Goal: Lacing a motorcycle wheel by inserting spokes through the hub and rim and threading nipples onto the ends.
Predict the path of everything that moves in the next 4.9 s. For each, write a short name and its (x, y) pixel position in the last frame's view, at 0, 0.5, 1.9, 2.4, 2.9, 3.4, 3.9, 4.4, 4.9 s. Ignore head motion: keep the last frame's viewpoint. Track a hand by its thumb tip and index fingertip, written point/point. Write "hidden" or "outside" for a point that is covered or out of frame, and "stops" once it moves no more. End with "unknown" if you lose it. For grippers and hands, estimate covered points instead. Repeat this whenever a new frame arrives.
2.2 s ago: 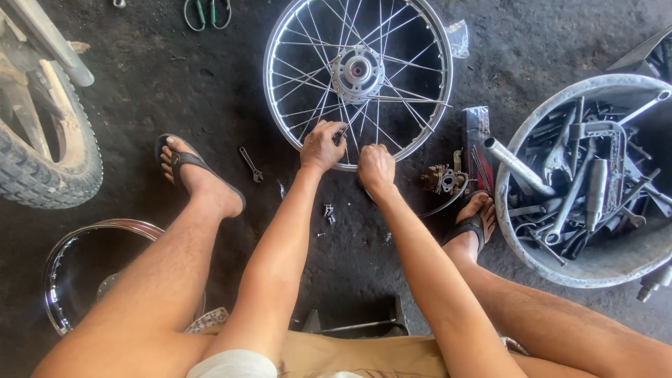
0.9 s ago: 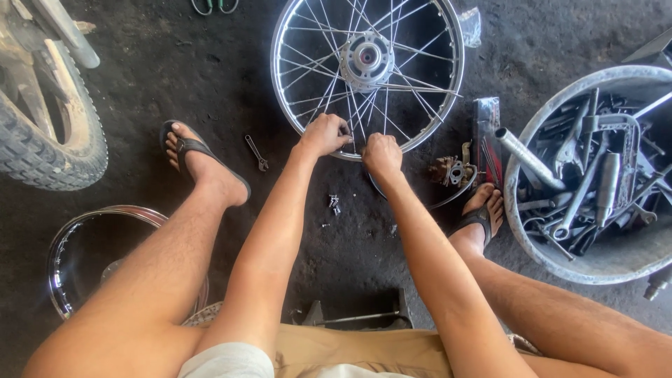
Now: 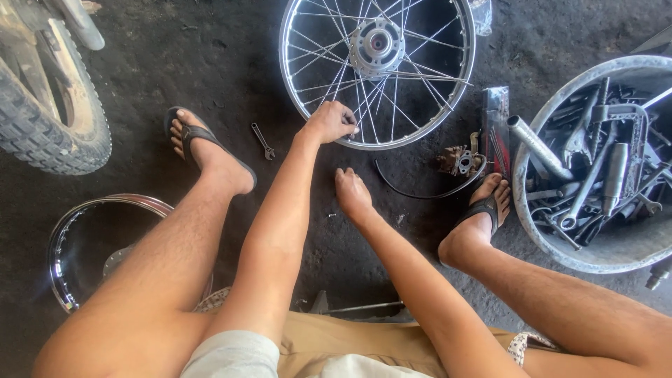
left hand: (355, 129)/(357, 126) (356, 129)/(358, 126) (354, 130)/(357, 127) (355, 132)/(356, 125) (363, 127)/(359, 121) (361, 130)/(357, 125) (317, 110)/(293, 100) (294, 86)/(283, 76) (350, 92)/(349, 87)
right hand: (341, 185)/(342, 180) (344, 149)/(353, 149) (348, 145)/(361, 148) (353, 145)/(360, 145) (358, 150)/(360, 148) (370, 152)/(372, 149) (419, 124)/(423, 132) (381, 133)/(385, 140) (398, 104)/(408, 90)

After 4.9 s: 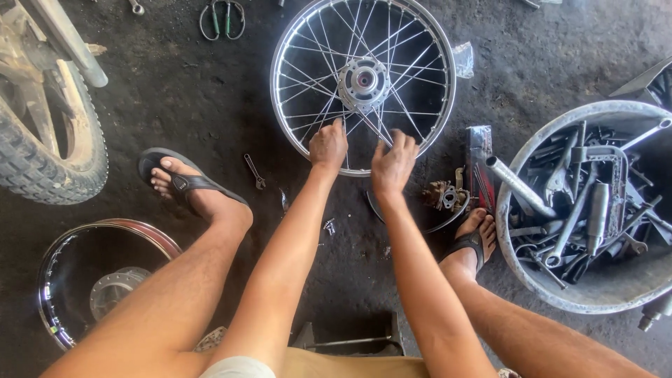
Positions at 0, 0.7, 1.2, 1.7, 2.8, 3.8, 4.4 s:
left hand: (339, 129)/(339, 124) (373, 143)/(368, 135) (369, 140)/(367, 134) (360, 135)/(361, 130) (359, 144)/(352, 134) (371, 136)/(372, 134) (382, 141)/(382, 138)
right hand: (383, 143)/(392, 131) (375, 144)/(377, 143) (374, 149)/(378, 145) (405, 133)/(408, 126) (408, 134)/(410, 127) (376, 142)/(377, 138) (387, 139)/(390, 141)

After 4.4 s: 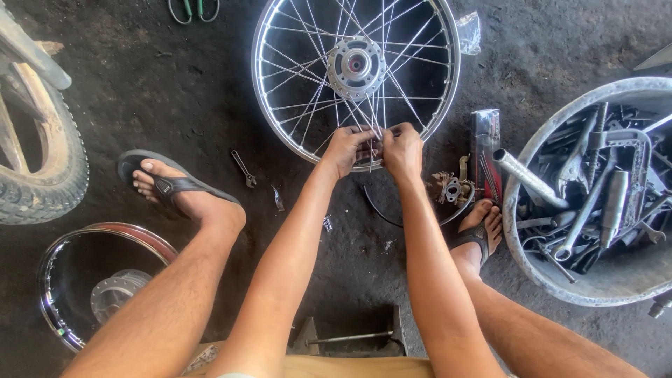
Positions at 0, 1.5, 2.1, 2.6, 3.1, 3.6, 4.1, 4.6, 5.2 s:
small metal spoke nipple: hidden hidden hidden (345, 204) (359, 176) (362, 174) (362, 174) (361, 173) hidden
left hand: (377, 133)/(377, 129) (353, 156)/(346, 145) (355, 162)/(350, 152) (356, 161)/(351, 151) (357, 160)/(350, 150) (356, 157)/(349, 147) (356, 156)/(350, 147) (353, 156)/(350, 146) (350, 140)/(351, 133)
right hand: (382, 133)/(385, 134) (323, 226)/(322, 224) (324, 222)/(328, 218) (339, 206)/(344, 202) (356, 174)/(361, 172) (357, 171)/(364, 167) (356, 170)/(364, 166) (356, 169)/(363, 167) (356, 170)/(359, 170)

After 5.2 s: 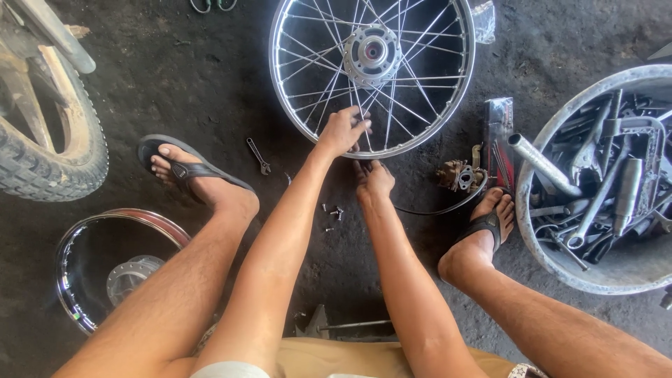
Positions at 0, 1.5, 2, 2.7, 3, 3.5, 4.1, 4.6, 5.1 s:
small metal spoke nipple: hidden hidden hidden (338, 171) (341, 159) (342, 154) (342, 154) (344, 156) hidden
left hand: (370, 124)/(370, 118) (377, 142)/(365, 143) (374, 144)/(366, 144) (352, 136)/(356, 126) (342, 136)/(347, 120) (346, 138)/(351, 113) (345, 137)/(350, 112) (346, 137)/(348, 109) (355, 134)/(345, 108)
right hand: (372, 157)/(374, 157) (346, 183)/(347, 187) (339, 187)/(342, 189) (338, 174)/(342, 175) (339, 158)/(343, 159) (339, 148)/(347, 151) (339, 150)/(349, 151) (340, 152)/(351, 150) (332, 155)/(334, 151)

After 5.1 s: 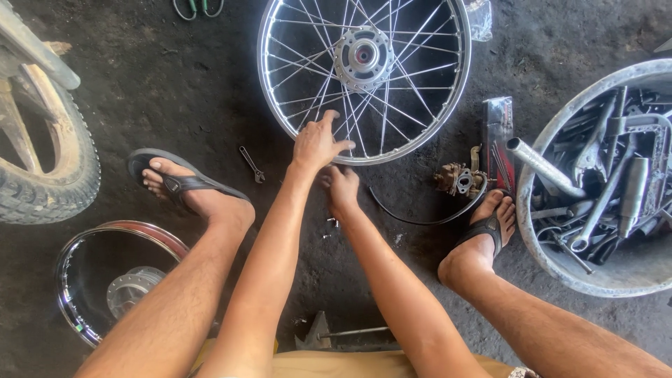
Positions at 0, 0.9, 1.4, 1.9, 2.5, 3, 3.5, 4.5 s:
left hand: (347, 144)/(336, 117) (339, 148)/(338, 125) (326, 105)/(323, 101) (368, 111)/(363, 111) (365, 151)/(361, 141) stops
right hand: (324, 165)/(327, 161) (437, 117)/(458, 111) (363, 156)/(379, 168) (415, 123)/(416, 122) (333, 216)/(338, 213) (339, 220)/(339, 216) (377, 166)/(380, 165) (372, 162)/(376, 159)

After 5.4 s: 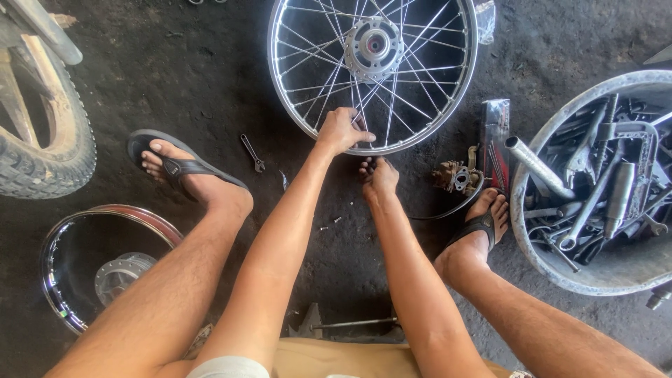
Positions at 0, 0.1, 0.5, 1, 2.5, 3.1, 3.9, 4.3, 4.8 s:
small metal spoke nipple: hidden hidden hidden hidden hidden hidden (337, 169) (342, 158) (339, 154)
left hand: (369, 137)/(361, 128) (369, 138)/(361, 128) (365, 122)/(356, 109) (364, 138)/(359, 137) (372, 140)/(365, 142) (375, 138)/(363, 141) (356, 113)/(355, 112) (348, 135)/(350, 134) (349, 135)/(350, 132)
right hand: (373, 156)/(377, 158) (375, 156)/(377, 156) (370, 157)/(372, 159) (370, 156)/(375, 157) (325, 211)/(328, 206) (312, 215)/(314, 205) (339, 172)/(340, 171) (342, 156)/(344, 158) (337, 150)/(345, 150)

